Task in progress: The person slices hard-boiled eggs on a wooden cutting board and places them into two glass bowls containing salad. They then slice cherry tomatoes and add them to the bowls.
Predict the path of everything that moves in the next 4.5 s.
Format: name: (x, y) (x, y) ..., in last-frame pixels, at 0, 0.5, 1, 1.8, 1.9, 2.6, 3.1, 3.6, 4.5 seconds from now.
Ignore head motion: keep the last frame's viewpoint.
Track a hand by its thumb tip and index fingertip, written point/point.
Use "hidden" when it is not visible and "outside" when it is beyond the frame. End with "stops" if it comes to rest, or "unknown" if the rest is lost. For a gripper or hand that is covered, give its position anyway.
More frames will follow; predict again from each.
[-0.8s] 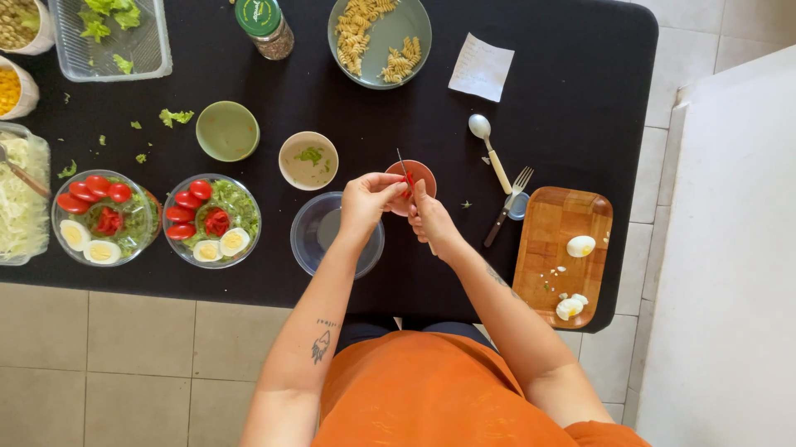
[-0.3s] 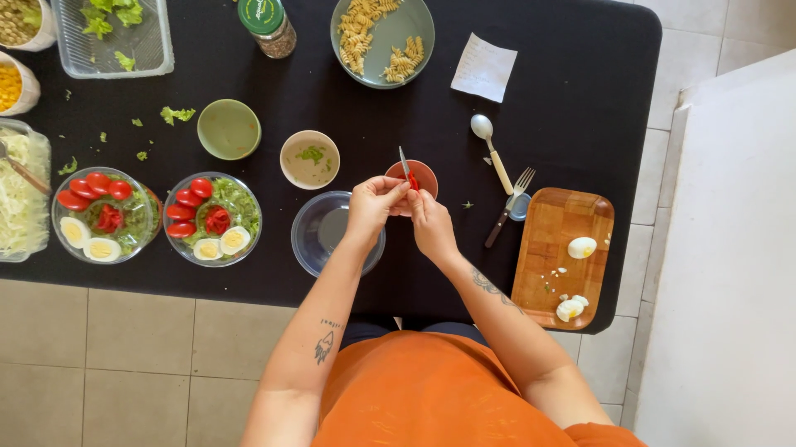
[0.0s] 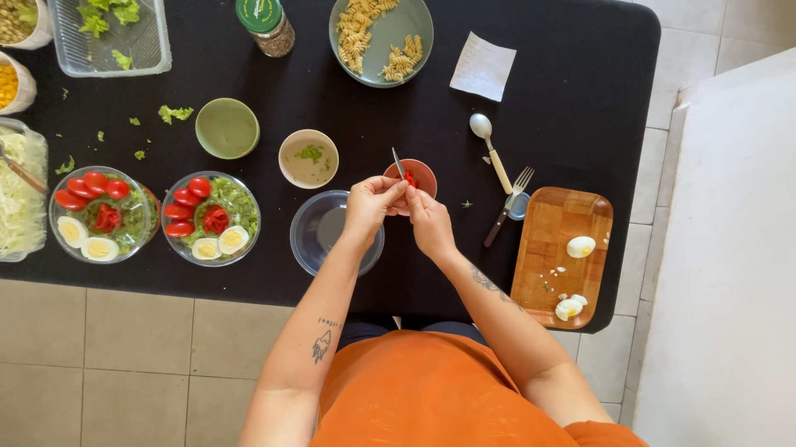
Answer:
small terracotta bowl: (409, 185) (409, 185) (408, 188) (316, 217) (302, 254) (86, 322) (53, 275) (6, 279) outside
cream-handled knife: (410, 195) (415, 202) (424, 199) (441, 201) (433, 206) stops
red tomato slices: (409, 179) (408, 181) (403, 187) (318, 212) (305, 245) (122, 307) (83, 275) (210, 221) (216, 218)
red tomato slices: hidden hidden hidden hidden hidden hidden (60, 274) (13, 279) (53, 276)
left hand: (408, 180)/(406, 184) (409, 190)/(405, 187) (385, 178)/(394, 172) (301, 231)/(290, 209) (284, 262)/(274, 240) (91, 328)/(93, 303) (49, 279)/(55, 255) (1, 285)/(9, 262) (4, 298)/(2, 268)
right hand: (409, 183)/(403, 205) (413, 182)/(423, 216) (436, 176)/(420, 213) (434, 218)/(429, 201) (400, 219)/(393, 206) (135, 311)/(117, 308) (73, 284)/(55, 266) (213, 231)/(203, 221) (70, 290)/(59, 272)

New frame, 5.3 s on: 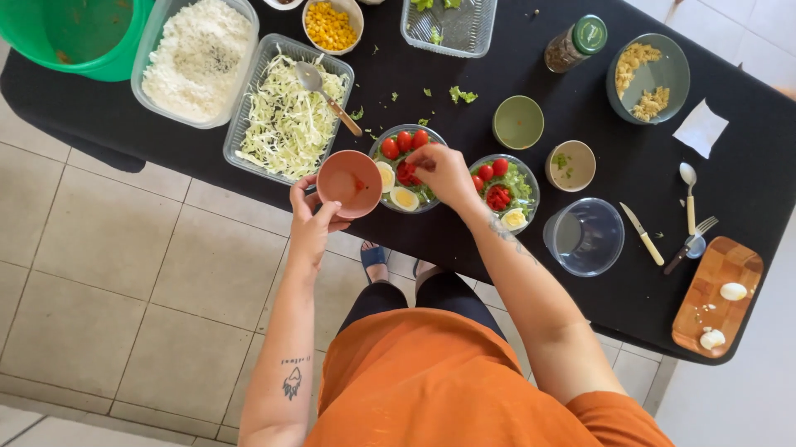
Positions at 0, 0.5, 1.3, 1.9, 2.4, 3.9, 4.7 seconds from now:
small terracotta bowl: (350, 184) (361, 187) (410, 191) (377, 195) (438, 251) (643, 273) (646, 279)
left hand: (335, 203)/(315, 178) (346, 206)/(326, 180) (399, 205)/(383, 175) (368, 212)/(349, 186) (429, 257)/(414, 230) (440, 175)/(435, 171) (497, 302)/(482, 314)
right hand: (415, 172)/(408, 160) (396, 173)/(395, 165) (514, 193)/(523, 192) (512, 198)/(516, 200) (563, 232)/(564, 222) (661, 292)/(666, 288) (673, 355)/(660, 370)

